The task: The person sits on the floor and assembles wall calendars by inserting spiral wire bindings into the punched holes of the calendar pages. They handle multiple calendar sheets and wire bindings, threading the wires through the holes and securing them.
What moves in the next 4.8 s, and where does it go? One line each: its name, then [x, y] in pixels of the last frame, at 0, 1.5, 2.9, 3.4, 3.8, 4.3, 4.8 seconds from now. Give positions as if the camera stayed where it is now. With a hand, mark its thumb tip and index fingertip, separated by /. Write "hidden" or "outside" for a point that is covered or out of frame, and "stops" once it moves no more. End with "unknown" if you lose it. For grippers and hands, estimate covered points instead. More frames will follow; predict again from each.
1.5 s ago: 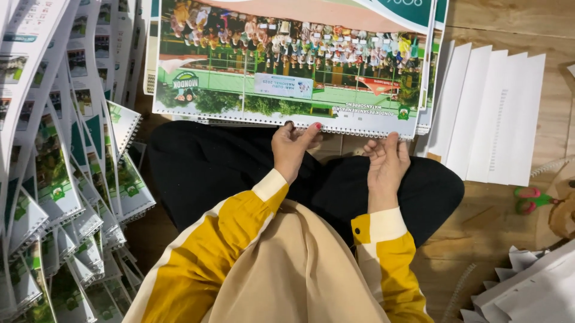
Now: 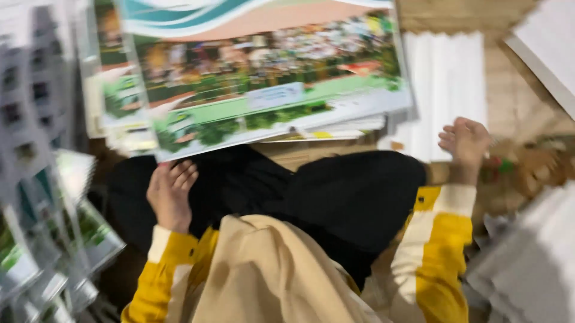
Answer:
2026 wall calendar with green photo cover: [265, 67] [227, 72] [227, 72] [230, 77] [230, 71] [238, 75] [239, 77]
white spiral wire binding: hidden [214, 186] [226, 161] [228, 150] stops
white spiral wire binding: [355, 122] [333, 130] [333, 130] [336, 131] [337, 130] stops
left hand: [164, 165]/[174, 163] [194, 180]/[196, 165] [190, 168]/[184, 155] [193, 155]/[192, 152] [196, 152]/[199, 151] stops
right hand: [459, 119]/[458, 121] [244, 173]/[234, 166] [265, 154]/[261, 148] [259, 140]/[260, 145] [259, 136]/[264, 145] [263, 136]/[267, 144] [263, 136]/[268, 145]

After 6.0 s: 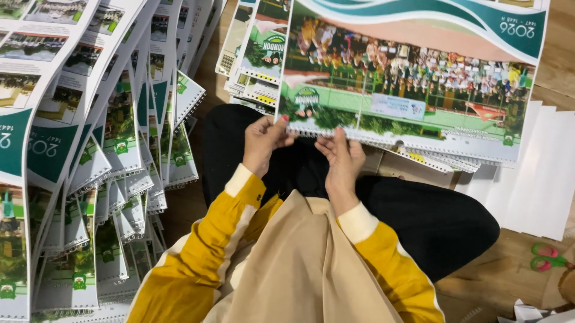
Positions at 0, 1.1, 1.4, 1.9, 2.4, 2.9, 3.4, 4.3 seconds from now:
2026 wall calendar with green photo cover: [411, 74] [420, 79] [419, 79] [422, 80] [418, 74] stops
white spiral wire binding: [331, 136] [343, 151] [342, 150] [344, 150] [323, 157] [354, 167] [314, 153] [321, 168]
white spiral wire binding: [460, 159] [475, 159] [475, 159] [478, 159] [476, 160] [476, 158] [476, 154] [478, 154]
left hand: [284, 118]/[286, 126] [288, 138]/[295, 131] [290, 145]/[292, 123] [296, 145]/[294, 121] [300, 147]/[295, 122] [296, 143]/[296, 123] [292, 131]/[299, 121] [300, 139]/[300, 126]
right hand: [339, 130]/[338, 140] [329, 143]/[325, 152] [328, 144]/[324, 150] [333, 143]/[331, 153] [338, 148]/[338, 155] [337, 163]/[345, 158] [318, 140]/[328, 130] [326, 154]/[339, 142]

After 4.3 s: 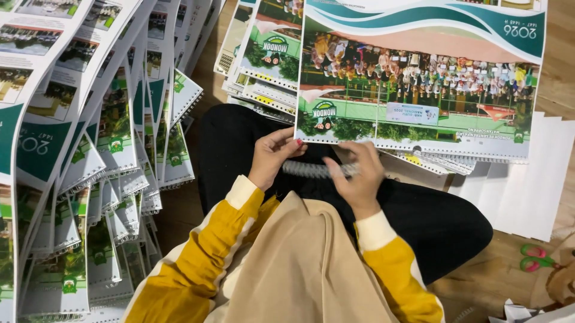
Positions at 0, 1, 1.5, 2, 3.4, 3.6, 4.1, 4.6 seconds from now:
2026 wall calendar with green photo cover: [420, 77] [426, 87] [426, 87] [426, 87] [423, 87] [424, 88] [424, 85] [420, 71]
white spiral wire binding: [322, 170] [380, 172] [385, 180] [418, 174] [352, 150] [352, 148] [350, 147] [347, 148]
left hand: [300, 142]/[299, 129] [354, 183]/[350, 162] [358, 167]/[359, 160] [398, 165]/[399, 155] [315, 144]/[316, 145] [313, 141]/[314, 144] [314, 140]/[313, 144] [312, 140]/[307, 140]
right hand: [327, 157]/[339, 145] [389, 175]/[385, 167] [403, 182]/[398, 176] [438, 183]/[442, 179] [404, 150]/[397, 152] [401, 148]/[395, 152] [401, 147]/[395, 155] [394, 148]/[390, 153]

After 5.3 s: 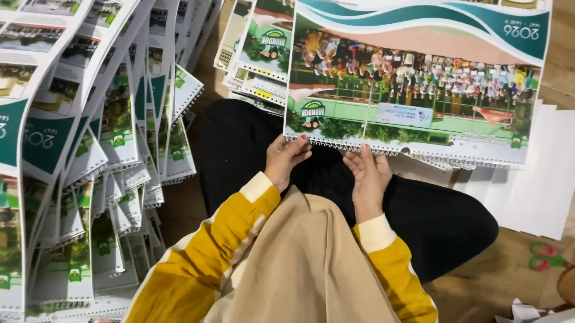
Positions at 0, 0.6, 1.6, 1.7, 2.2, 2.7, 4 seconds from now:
2026 wall calendar with green photo cover: [415, 76] [413, 78] [412, 80] [413, 81] [415, 81] [416, 83] [416, 63]
left hand: [305, 138]/[301, 136] [303, 137]/[299, 136] [306, 139]/[300, 136] [307, 139]/[300, 136] [305, 138]/[301, 136] [309, 142]/[302, 138] [320, 141]/[319, 143]
right hand: [366, 146]/[366, 153] [360, 146]/[363, 152] [354, 143]/[350, 153] [354, 144]/[353, 154] [359, 145]/[354, 153] [370, 145]/[366, 151] [380, 144]/[377, 153]

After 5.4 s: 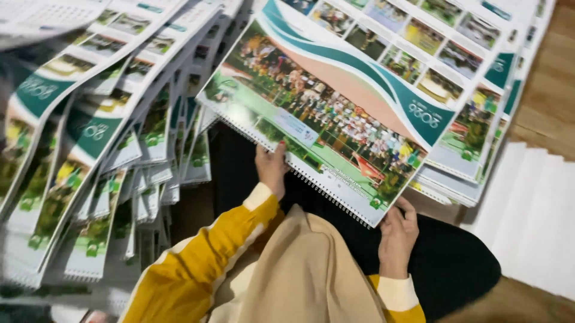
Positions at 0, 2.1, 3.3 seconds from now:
2026 wall calendar with punched pages: [476, 121] [375, 94] [376, 96]
left hand: [279, 143]/[272, 140] [230, 43]/[241, 13] [393, 182]/[408, 170]
right hand: [389, 207]/[396, 199] [453, 223]/[447, 212] [455, 228]/[457, 218]

